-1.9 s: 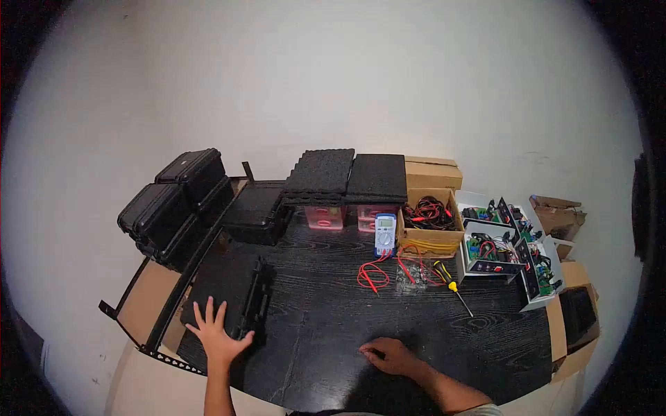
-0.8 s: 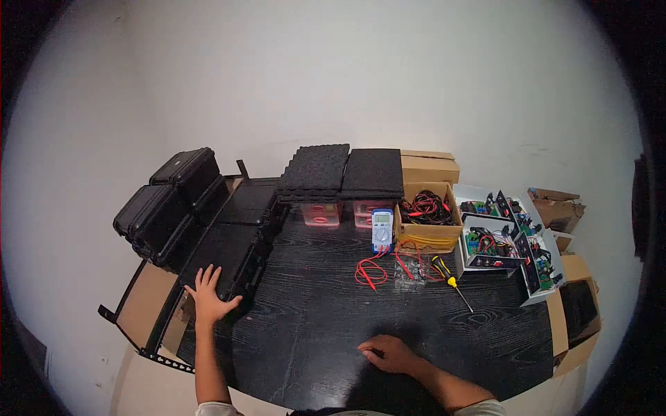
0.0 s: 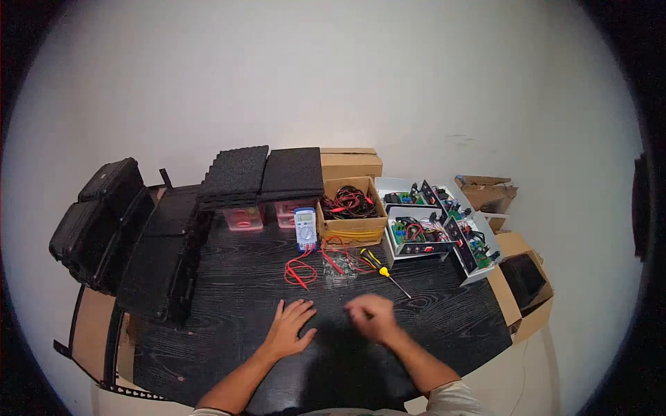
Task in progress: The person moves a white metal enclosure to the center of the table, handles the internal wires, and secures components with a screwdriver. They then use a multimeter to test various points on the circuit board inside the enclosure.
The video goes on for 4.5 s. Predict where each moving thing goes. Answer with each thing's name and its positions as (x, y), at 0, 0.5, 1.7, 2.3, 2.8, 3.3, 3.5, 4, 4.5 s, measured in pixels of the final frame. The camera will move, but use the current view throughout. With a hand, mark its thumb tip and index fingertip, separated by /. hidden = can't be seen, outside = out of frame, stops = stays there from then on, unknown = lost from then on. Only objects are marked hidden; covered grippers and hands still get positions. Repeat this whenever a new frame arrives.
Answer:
open white metal enclosure with circuit board: (418, 234) (416, 234) (362, 292) (331, 321) stops
red test probe with lead: (332, 262) (332, 262) (332, 262) (332, 262) (332, 262) (330, 260) (340, 240) (375, 251) (375, 244)
left hand: (313, 332)/(316, 311) (315, 330)/(315, 315) (299, 314)/(303, 306) (295, 307)/(294, 296) (298, 294)/(300, 294) (304, 298)/(302, 297) stops
right hand: (352, 311)/(351, 306) (426, 261)/(431, 241) (372, 326)/(372, 313) (340, 354)/(332, 345) (324, 346)/(324, 324) (328, 269)/(335, 268) (346, 251)/(350, 252) (364, 253)/(378, 259) (363, 258)/(369, 256)

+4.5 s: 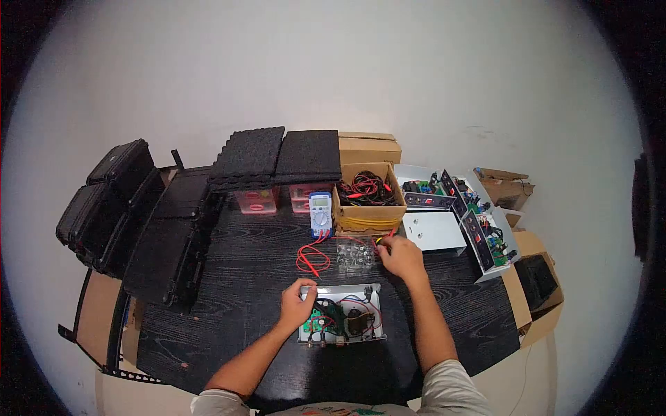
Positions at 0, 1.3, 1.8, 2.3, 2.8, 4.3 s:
red test probe with lead: (392, 234) hidden (389, 252) stops
left hand: (314, 287)/(313, 286) (308, 271)/(313, 274) (309, 272)/(313, 274) (309, 271)/(313, 274) stops
right hand: (379, 248)/(385, 246) (369, 250)/(371, 246) (367, 263)/(368, 260) (350, 249)/(351, 245) (321, 270)/(318, 267) (347, 258)/(346, 256)

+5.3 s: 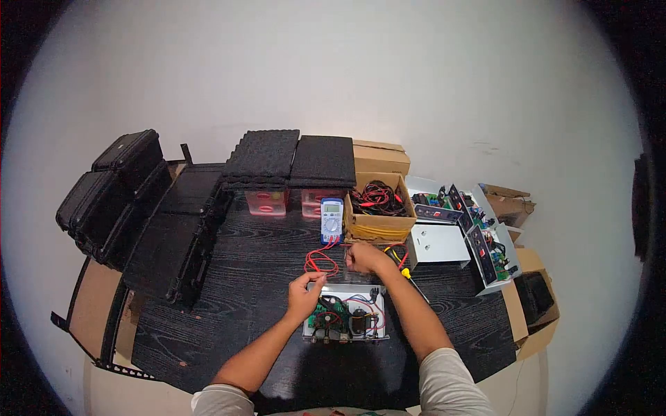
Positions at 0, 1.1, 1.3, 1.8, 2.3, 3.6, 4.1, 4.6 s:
left hand: (324, 279)/(323, 275) (326, 283)/(327, 280) (326, 284)/(326, 279) (332, 283)/(331, 275) (351, 288)/(353, 282) (347, 314)/(360, 305) (350, 318)/(361, 306) (351, 320)/(355, 305)
right hand: (351, 268)/(352, 265) (331, 279)/(330, 277) (332, 281)/(333, 280) (336, 277)/(335, 273) (372, 323)/(370, 307) stops

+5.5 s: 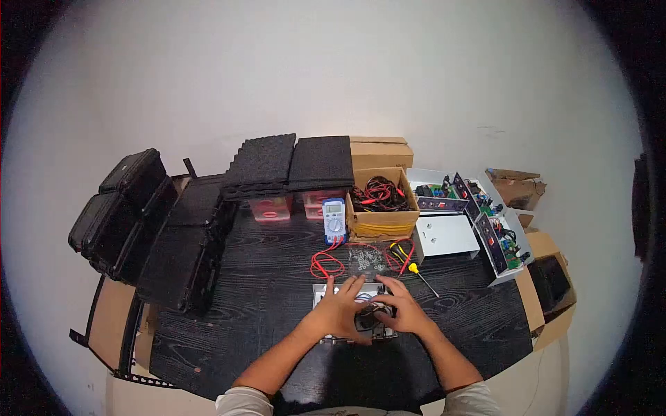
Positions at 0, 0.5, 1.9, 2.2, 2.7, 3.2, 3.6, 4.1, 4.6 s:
open white metal enclosure with circuit board: (354, 311) (356, 305) (335, 292) (333, 293) (332, 293) (332, 292) (332, 293) hidden hidden
left hand: (366, 343)/(368, 303) (358, 338)/(370, 296) (332, 334)/(328, 275) (318, 331)/(322, 267) (327, 321)/(343, 277) (323, 320)/(348, 283) (324, 319)/(348, 282) unknown
right hand: (378, 317)/(372, 299) (402, 295)/(398, 271) (356, 307)/(352, 283) (353, 308)/(350, 283) (350, 309)/(350, 284) (370, 272)/(367, 261) (365, 251)/(365, 250) (361, 257)/(361, 255) (361, 257)/(363, 254)

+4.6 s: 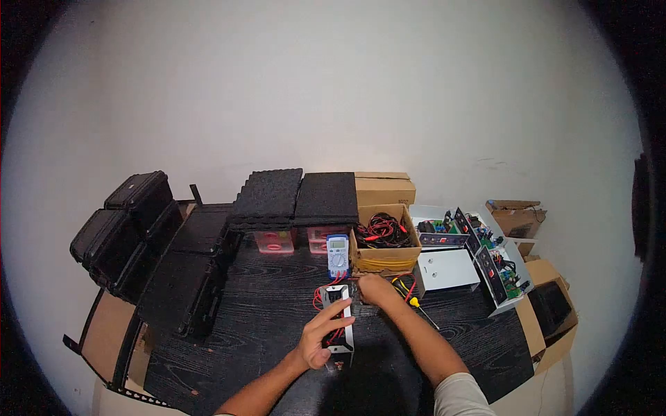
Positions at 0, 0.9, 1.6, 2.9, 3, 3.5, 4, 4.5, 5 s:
right hand: (363, 291)/(365, 289) (352, 318)/(355, 312) stops

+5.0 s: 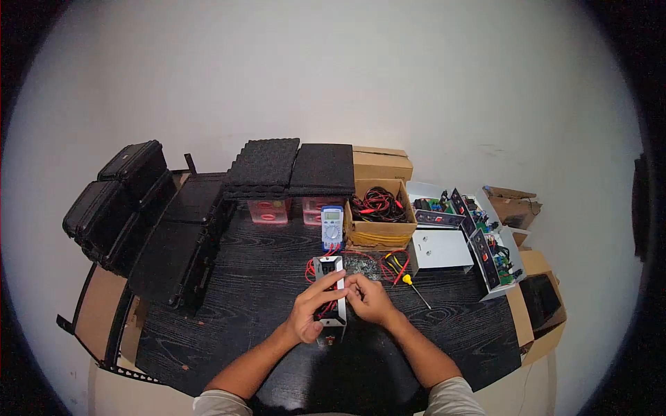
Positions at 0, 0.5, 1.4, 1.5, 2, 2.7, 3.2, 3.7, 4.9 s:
open white metal enclosure with circuit board: (330, 298) (331, 299) (340, 296) (345, 296) (349, 294) (335, 316) stops
left hand: (321, 324)/(345, 289) (322, 325)/(347, 288) (346, 330)/(343, 273) (345, 334)/(332, 260) (336, 335)/(330, 260) (329, 345)/(346, 287) (332, 347)/(350, 291) (344, 306)/(341, 281) (347, 308)/(341, 309)
right hand: (346, 291)/(347, 287) (345, 291)/(348, 289) (358, 279)/(359, 267) (367, 276)/(368, 258) (382, 266)/(383, 248) (369, 263)/(372, 255) (359, 265)/(367, 259) (346, 293)/(346, 293) (361, 266)/(357, 265)

